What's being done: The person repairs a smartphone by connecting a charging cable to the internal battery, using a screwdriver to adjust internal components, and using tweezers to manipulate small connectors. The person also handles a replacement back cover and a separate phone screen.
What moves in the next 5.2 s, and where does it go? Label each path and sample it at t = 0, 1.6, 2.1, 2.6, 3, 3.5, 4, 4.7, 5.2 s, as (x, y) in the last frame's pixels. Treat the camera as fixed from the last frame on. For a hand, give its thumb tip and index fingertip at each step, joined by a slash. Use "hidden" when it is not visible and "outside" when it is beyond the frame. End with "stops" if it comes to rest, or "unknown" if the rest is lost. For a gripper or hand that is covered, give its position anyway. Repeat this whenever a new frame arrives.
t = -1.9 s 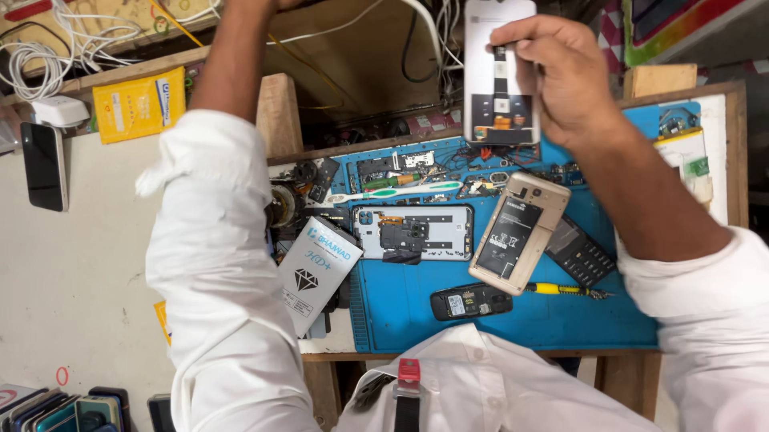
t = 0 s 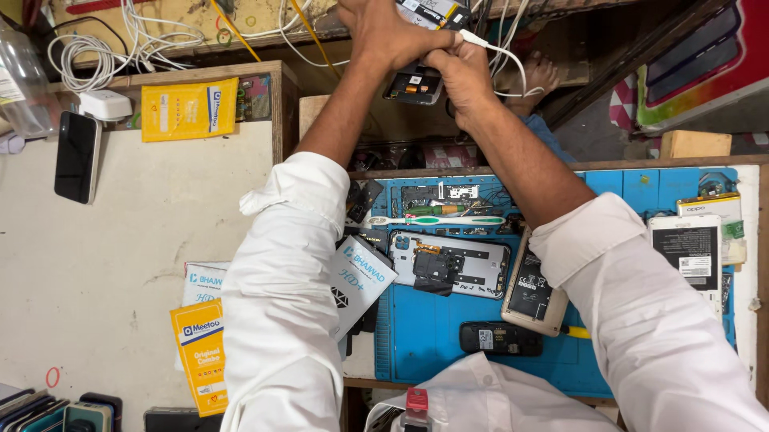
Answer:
replacement phone screen with silver back: (417, 79) (428, 79) (429, 81) (429, 83) (430, 78) (429, 75) (430, 74) (431, 70) (431, 84)
right hand: (426, 58)/(420, 52) (457, 36)/(434, 41) (457, 37)/(433, 41) (456, 35)/(435, 37) (456, 30)/(434, 30) (456, 30)/(435, 29) (456, 29)/(435, 30) (458, 28)/(437, 27) (460, 36)/(437, 38)

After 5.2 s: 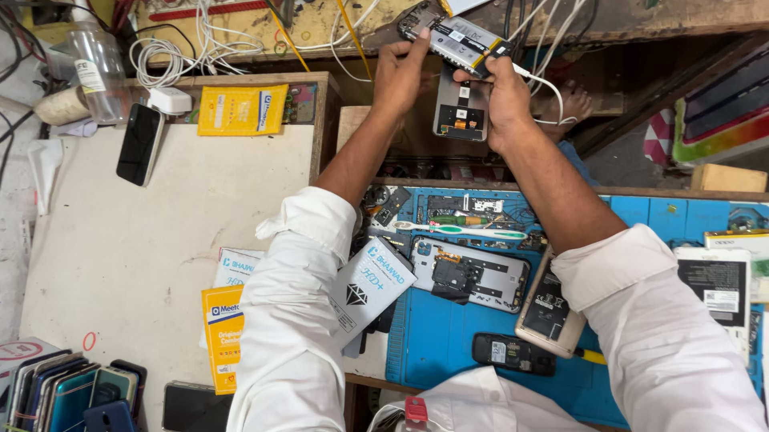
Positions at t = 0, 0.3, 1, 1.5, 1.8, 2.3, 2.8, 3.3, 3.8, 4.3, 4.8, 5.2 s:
replacement phone screen with silver back: (461, 102) (459, 117) (444, 126) (442, 138) (440, 147) (448, 171) (500, 309) (493, 338) (494, 340) (502, 359) (515, 373) (520, 380)
opened smartphone with exposed white battery: (457, 43) (454, 56) (445, 66) (446, 73) (446, 79) (427, 104) (469, 249) (465, 272) (455, 278) (483, 291) (500, 300) (504, 299)
loose phone battery with yellow edges: (464, 4) (464, 4) (464, 4) (459, 24) (461, 35) (470, 59) (509, 227) (502, 265) (501, 269) (525, 294) (533, 315) (529, 312)
white charging cable: (541, 82) (540, 96) (493, 105) (510, 136) (503, 150) (501, 169) (541, 307) (542, 341) (550, 353) (560, 366) (570, 380) (576, 380)
left hand: (425, 35)/(416, 47) (446, 44)/(455, 57) (442, 60)/(445, 65) (445, 70)/(447, 71) (445, 74)/(444, 70) (429, 93)/(422, 86) (469, 241)/(460, 226) (468, 264)/(476, 248) (461, 263)/(496, 253) (510, 306)/(505, 258) (523, 318)/(526, 284) (524, 317)/(525, 286)
right hand: (492, 60)/(470, 61) (488, 74)/(466, 77) (476, 108)/(472, 129) (503, 49)/(499, 29) (476, 58)/(486, 37) (470, 93)/(499, 62) (499, 259)/(515, 227) (491, 301)/(496, 242) (492, 301)/(503, 249) (518, 328)/(538, 268) (523, 297)/(522, 286) (506, 295)/(502, 284)

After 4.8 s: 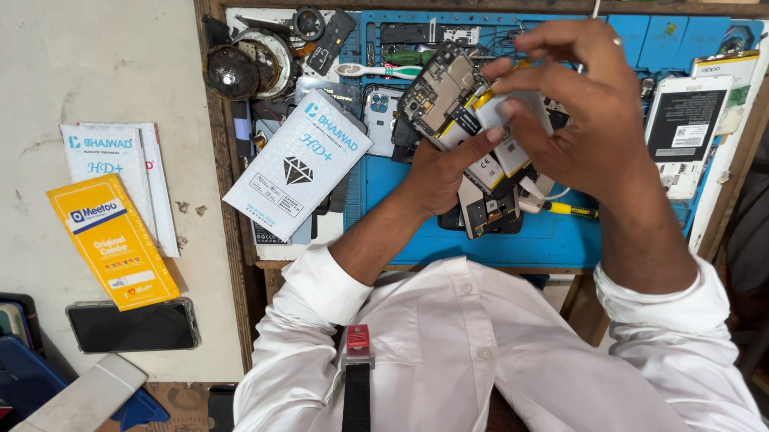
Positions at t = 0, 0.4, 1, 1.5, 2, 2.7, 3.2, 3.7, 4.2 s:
replacement phone screen with silver back: (485, 202) (488, 208) (491, 204) (495, 210) (496, 203) (499, 190) (497, 189) (510, 193) (498, 184)
loose phone battery with yellow edges: (517, 126) (511, 124) (508, 113) (521, 109) (515, 108) (518, 87) (526, 78) (522, 87) (526, 91)
white charging cable: (547, 197) (549, 196) (560, 193) (562, 195) (611, 1) (602, 5) (593, 132) (611, 19) (546, 178)
left hand: (495, 136)/(497, 94) (494, 138)/(494, 98) (495, 132)/(489, 82) (505, 132)/(496, 74) (505, 128)/(498, 67) (499, 119)/(494, 72) (495, 108)/(493, 65) (510, 112)/(506, 61) (488, 103)/(483, 54)
right hand: (504, 103)/(505, 85) (481, 106)/(477, 88) (478, 106)/(471, 89) (482, 104)/(484, 89) (488, 103)/(481, 87) (471, 100)/(479, 83) (472, 97)/(479, 77) (476, 93)/(485, 77) (490, 98)/(503, 61)

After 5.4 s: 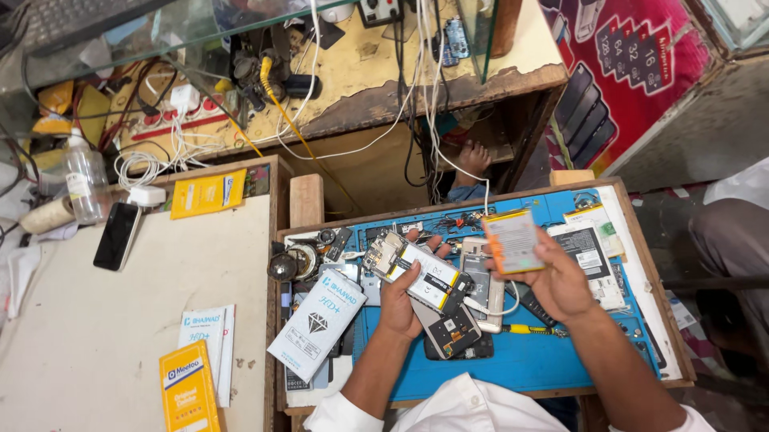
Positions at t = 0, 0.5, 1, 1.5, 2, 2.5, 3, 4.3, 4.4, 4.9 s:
replacement phone screen with silver back: (446, 325) (444, 322) (443, 330) (432, 324) (415, 313) (399, 308) (400, 308) (423, 324) (423, 327) (446, 305)
opened smartphone with exposed white battery: (418, 274) (407, 270) (407, 283) (392, 281) (372, 281) (351, 279) (353, 277) (384, 287) (385, 289) (398, 272)
loose phone battery with yellow edges: (513, 242) (595, 245) (613, 265) (577, 267) stops
white charging cable: (501, 312) (494, 308) (490, 324) (482, 313) (461, 291) (439, 280) (444, 282) (468, 309) (469, 308) (493, 286)
gold Samsung phone with black battery: (482, 283) (482, 283) (482, 283) (482, 283) (482, 283) (466, 270) (484, 268) (550, 253) stops
black keypad phone: (537, 305) (537, 305) (537, 305) (537, 305) (537, 305) (537, 305) (537, 305) (517, 298) (515, 294) (522, 268)
small black phone without back cover: (461, 348) (461, 348) (461, 348) (461, 348) (461, 348) (461, 348) (461, 348) (461, 348) (461, 348) (491, 340)
yellow and black screwdriver: (531, 330) (531, 330) (531, 330) (531, 330) (545, 345) (505, 323) hidden (555, 340) (553, 333) hidden
left hand: (419, 264)/(416, 232) (411, 268)/(415, 238) (389, 278)/(409, 249) (360, 282)/(391, 251) (349, 285)/(368, 256) (330, 284)/(342, 251) (331, 282)/(344, 251) (368, 287)/(383, 260) (370, 290)/(383, 263) (383, 279)/(391, 251)
right hand: (537, 247)/(508, 227) (617, 249)/(619, 227) (641, 281)/(636, 251) (578, 299)/(576, 291) (553, 353)/(551, 342) (487, 344)/(493, 304) (517, 327)/(512, 304) (538, 333)/(543, 309) (532, 321)/(538, 303) (478, 371)/(486, 331)

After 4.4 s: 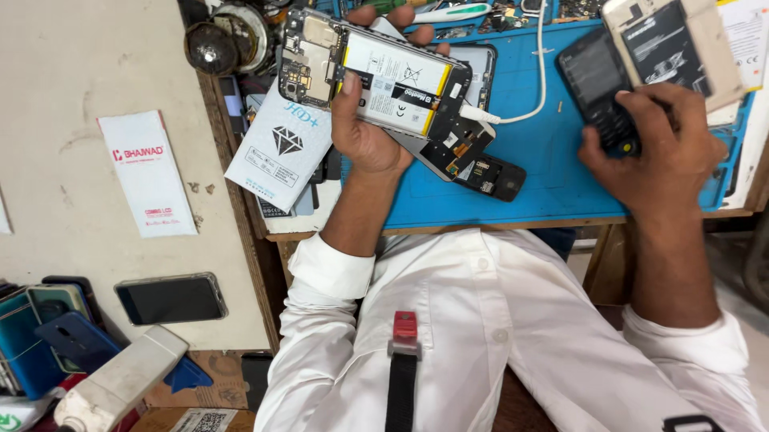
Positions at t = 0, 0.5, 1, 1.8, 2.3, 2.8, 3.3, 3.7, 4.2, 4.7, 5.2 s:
replacement phone screen with silver back: (437, 144) (477, 106) (406, 134) (490, 132) (528, 135) (656, 124) (586, 41) (396, 122) (386, 156) (383, 144) (375, 151)
opened smartphone with exposed white battery: (375, 79) (398, 43) (343, 85) (409, 86) (367, 74) (381, 115) (408, 159) (385, 164) (377, 171) (376, 157) (368, 162)
white charging cable: (519, 118) (565, 72) (470, 96) (587, 82) (526, 84) (502, 162) (531, 189) (528, 139) (512, 160) (500, 144) (487, 126)
black keypad phone: (601, 89) (514, 124) stops
small black phone without back cover: (488, 176) (521, 151) outside (650, 30) stops
yellow and black screwdriver: (627, 148) hidden hidden (599, 148) (642, 164) (766, 178) (660, 147) (472, 216) (464, 240) (474, 216) (471, 206)
left hand: (350, 83)/(369, 23) (373, 61)/outside (306, 74)/(324, 25) (397, 88)/(390, 11) (309, 78)/(355, 18) (321, 119)/(385, 68) (382, 175)/(386, 87) (345, 166)/(375, 54) (347, 177)/(381, 94) (334, 171)/(377, 85) (339, 178)/(374, 101)
right hand: (593, 122)/(621, 99) (498, 188)/(520, 135) (616, 62)/(687, 16) (529, 140)/(541, 143) (596, 166)/(590, 153) (711, 180)/(717, 158) (596, 134)/(620, 101) (488, 173)/(459, 135) (455, 234)/(425, 178) (441, 243)/(444, 149) (432, 240)/(446, 148)

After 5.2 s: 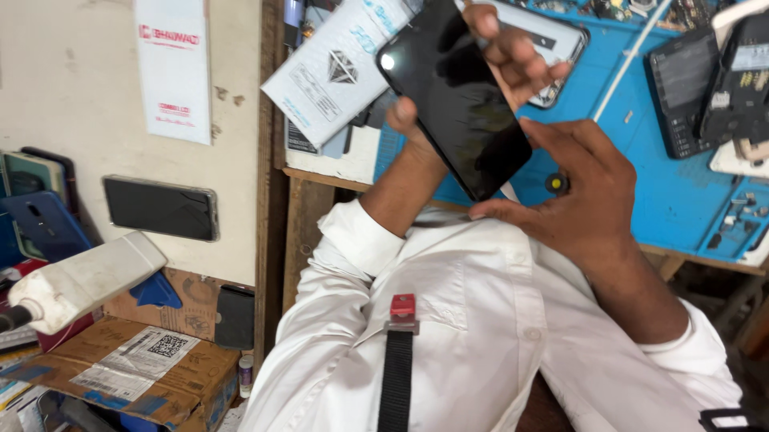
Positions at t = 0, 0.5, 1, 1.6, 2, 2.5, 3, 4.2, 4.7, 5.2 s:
replacement phone screen with silver back: (454, 98) (461, 94) (457, 91) (472, 108) (490, 103) (583, 64) (474, 60) (332, 44) (352, 32) (374, 27)
opened smartphone with exposed white battery: (447, 106) (452, 103) (449, 99) (459, 121) (480, 105) (534, 89) (545, 89) (537, 139) (545, 145) (558, 146)
white charging cable: (603, 103) (593, 98) (524, 210) (528, 215) (596, 101) (651, 51) (648, 59) (633, 172) (682, 169) (682, 169)
yellow and black screwdriver: (556, 184) (559, 174) (574, 161) (568, 173) (575, 173) (656, 141) (630, 150) hidden (756, 174) (711, 167)
left hand: (406, 114)/(486, 36) (420, 117)/(490, 33) (406, 80)/(478, 31) (452, 147)/(503, 69) (486, 96)/(500, 37) (524, 100)/(507, 46) (516, 109)/(492, 51) (341, 36)/outside (350, 38)/outside (577, 193)/(615, 133)
right hand: (472, 215)/(527, 121) (472, 208)/(517, 113) (497, 182)/(518, 111) (495, 207)/(520, 122) (516, 192)/(533, 119) (570, 153)/(616, 76) (554, 166)/(605, 92) (596, 188)/(620, 124) (715, 153)/outside (667, 166)/(768, 175)

